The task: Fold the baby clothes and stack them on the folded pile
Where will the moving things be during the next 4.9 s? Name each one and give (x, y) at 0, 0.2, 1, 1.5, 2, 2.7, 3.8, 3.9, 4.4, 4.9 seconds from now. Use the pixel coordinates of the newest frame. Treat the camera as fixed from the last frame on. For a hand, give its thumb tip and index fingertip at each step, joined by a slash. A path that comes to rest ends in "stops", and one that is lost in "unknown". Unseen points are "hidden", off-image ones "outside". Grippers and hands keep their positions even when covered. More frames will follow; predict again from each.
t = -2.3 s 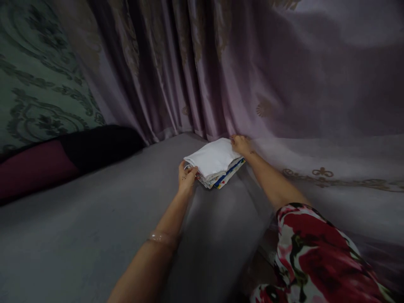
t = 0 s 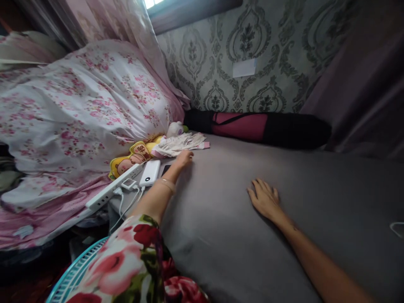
white patterned long-sleeve baby shirt: (179, 144) (179, 144) (192, 140) (220, 160) (241, 175) (285, 199) (291, 192) (291, 192) (293, 194) (294, 193)
left hand: (192, 160)/(195, 159) (171, 155)/(173, 154) (187, 134)/(189, 133) (242, 155)/(239, 160) (266, 171)/(259, 175) (265, 183)/(273, 179) (267, 172)/(263, 174) (270, 175)/(265, 175) (256, 175)/(260, 174) (259, 165)/(263, 165)
right hand: (250, 189)/(251, 182) (250, 189)/(251, 182) (251, 190)/(252, 183) (257, 186)/(255, 178) (259, 183)/(253, 181) (318, 199)/(328, 210) (315, 174)/(311, 182) (317, 174)/(313, 182) (328, 185)/(318, 179) (329, 189)/(319, 181)

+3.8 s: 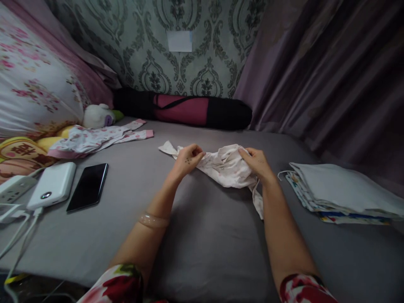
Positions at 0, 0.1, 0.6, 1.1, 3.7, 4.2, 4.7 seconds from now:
white patterned long-sleeve baby shirt: (225, 167) (226, 167) (227, 168) (227, 168) (212, 135) (219, 121) (217, 133)
left hand: (205, 153)/(203, 156) (207, 156)/(204, 157) (198, 158)/(202, 156) (196, 148)/(200, 148) (189, 93)/(181, 98) (195, 93)/(188, 102) unknown
right hand: (239, 149)/(238, 156) (240, 149)/(239, 155) (245, 157)/(240, 153) (246, 159)/(242, 154) (260, 105)/(253, 109) (261, 103)/(254, 108) (255, 100)/(255, 105)

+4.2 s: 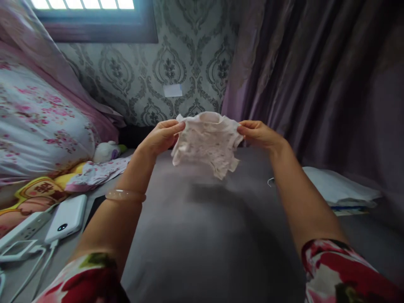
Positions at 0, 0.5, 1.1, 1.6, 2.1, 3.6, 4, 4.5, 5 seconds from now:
white patterned long-sleeve baby shirt: (206, 145) (207, 152) (207, 154) (200, 184) (202, 219) (201, 199) (201, 198) (203, 194) (197, 190)
right hand: (232, 130)/(230, 133) (230, 127)/(232, 130) (232, 130)/(233, 131) (260, 133)/(259, 128) (221, 172)/(222, 173) (208, 163)/(209, 162) (211, 161)/(211, 163) (234, 164)/(237, 169) (237, 182)/(238, 179)

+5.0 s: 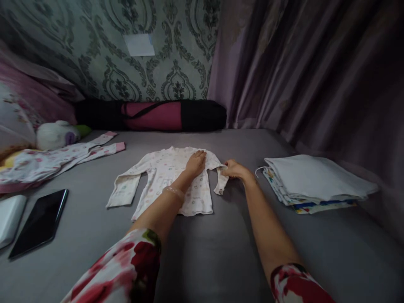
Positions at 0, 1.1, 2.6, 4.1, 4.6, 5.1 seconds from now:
right hand: (222, 172)/(223, 168) (239, 172)/(238, 170) (221, 157)/(220, 152) (231, 160)/(234, 154) (206, 168)/(206, 160) (182, 157)/(182, 152)

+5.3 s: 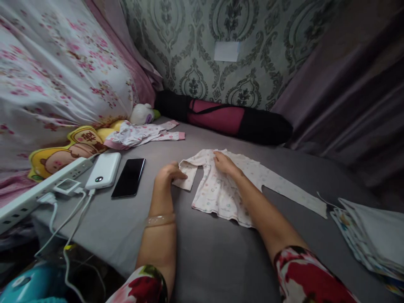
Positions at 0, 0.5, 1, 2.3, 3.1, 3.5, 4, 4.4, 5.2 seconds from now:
white patterned long-sleeve baby shirt: (224, 185) (230, 183) (231, 184) (232, 184) (231, 185) (232, 184) (228, 185) stops
left hand: (185, 178)/(180, 173) (175, 164)/(178, 163) (174, 166)/(176, 164) (162, 150)/(159, 147) (195, 158)/(192, 152) (173, 153)/(172, 149) (175, 154)/(172, 155) (193, 163)/(189, 165) (204, 167)/(201, 169)
right hand: (215, 158)/(212, 153) (208, 158)/(209, 152) (208, 158)/(209, 152) (206, 158)/(210, 151) (207, 158)/(211, 151) (207, 157)/(210, 151) (215, 153)/(212, 157) (250, 178)/(244, 179) (261, 186)/(262, 187)

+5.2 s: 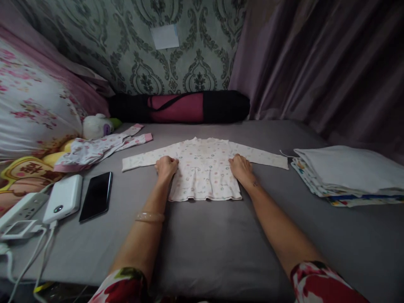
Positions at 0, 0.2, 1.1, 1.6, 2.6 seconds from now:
left hand: (177, 160)/(175, 163) (175, 160)/(173, 162) (175, 181)/(174, 183) (172, 184)/(170, 181) (198, 168)/(191, 158)
right hand: (231, 160)/(234, 160) (233, 160)/(236, 160) (232, 186)/(235, 183) (239, 190)/(233, 181) (215, 174)/(217, 163)

